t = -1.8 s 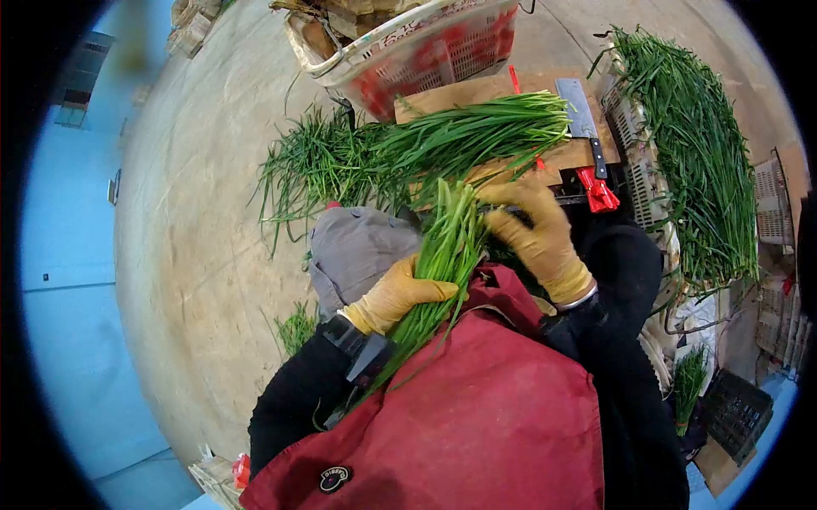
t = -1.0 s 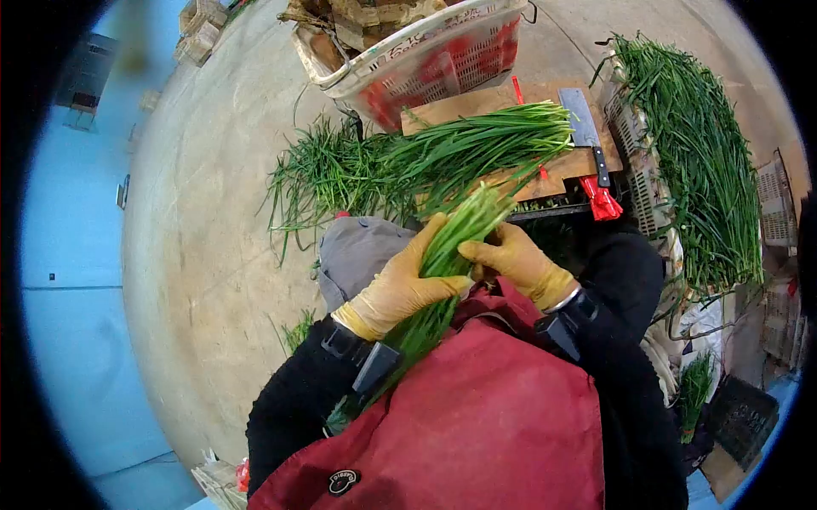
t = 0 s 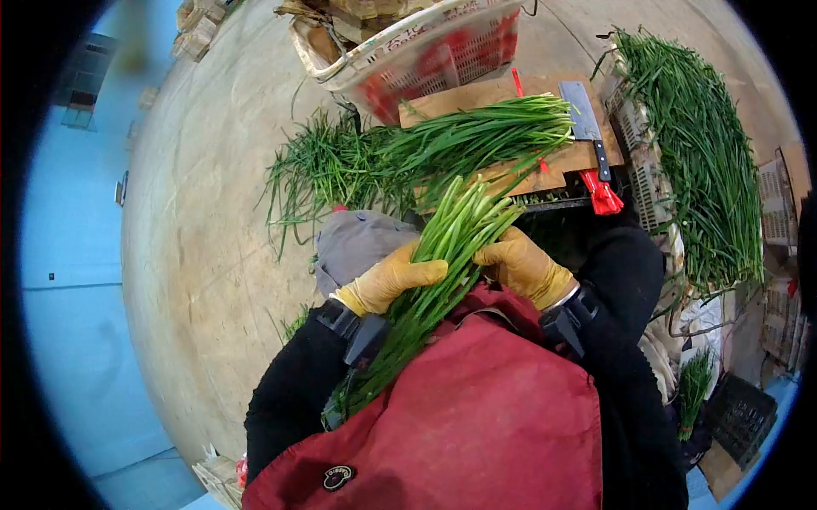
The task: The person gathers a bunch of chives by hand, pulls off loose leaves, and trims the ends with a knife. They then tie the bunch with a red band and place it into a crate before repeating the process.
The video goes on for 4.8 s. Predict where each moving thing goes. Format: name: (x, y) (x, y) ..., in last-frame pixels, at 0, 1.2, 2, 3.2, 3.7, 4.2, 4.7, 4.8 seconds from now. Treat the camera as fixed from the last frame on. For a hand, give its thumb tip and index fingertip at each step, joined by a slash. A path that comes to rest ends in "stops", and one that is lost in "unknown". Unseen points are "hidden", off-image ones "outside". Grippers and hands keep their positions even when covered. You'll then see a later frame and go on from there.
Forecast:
left hand: (448, 267)/(463, 248) (457, 278)/(468, 254) (469, 285)/(472, 254) (443, 288)/(455, 261) (428, 267)/(444, 253) (432, 273)/(439, 256) (419, 274)/(433, 267) (415, 271)/(429, 265)
right hand: (471, 254)/(453, 228) (472, 237)/(464, 251) (491, 243)/(498, 232) (517, 246)/(513, 241) (476, 229)/(465, 226) (477, 228)/(465, 217) stops

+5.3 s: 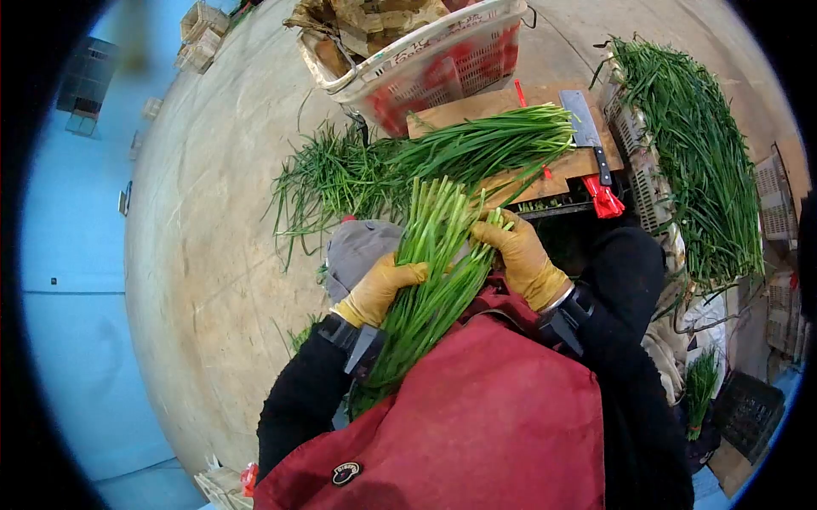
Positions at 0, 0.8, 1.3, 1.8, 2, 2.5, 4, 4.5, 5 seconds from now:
bunch of green chives: (434, 277) (432, 278) (434, 277) (434, 284) (439, 291) (425, 284) (360, 332) (363, 352) (357, 335)
grey cloth: (360, 251) (360, 251) (360, 251) (360, 251) (360, 251) (360, 251) (368, 271) (345, 265) (386, 274)
left hand: (427, 268)/(442, 256) (417, 272)/(428, 259) (436, 258)/(453, 258) (458, 273)/(464, 258) (461, 284)/(466, 264) (448, 282)/(456, 263) (376, 331)/(379, 317) (374, 335)/(378, 319) (370, 333)/(381, 315)
right hand: (476, 227)/(470, 218) (485, 207)/(478, 216) (475, 207)/(466, 207) (474, 234)/(457, 213) (464, 243)/(450, 233) (556, 274)/(544, 258) (410, 281)/(399, 278) (362, 310)/(347, 306) (453, 274)/(448, 267)

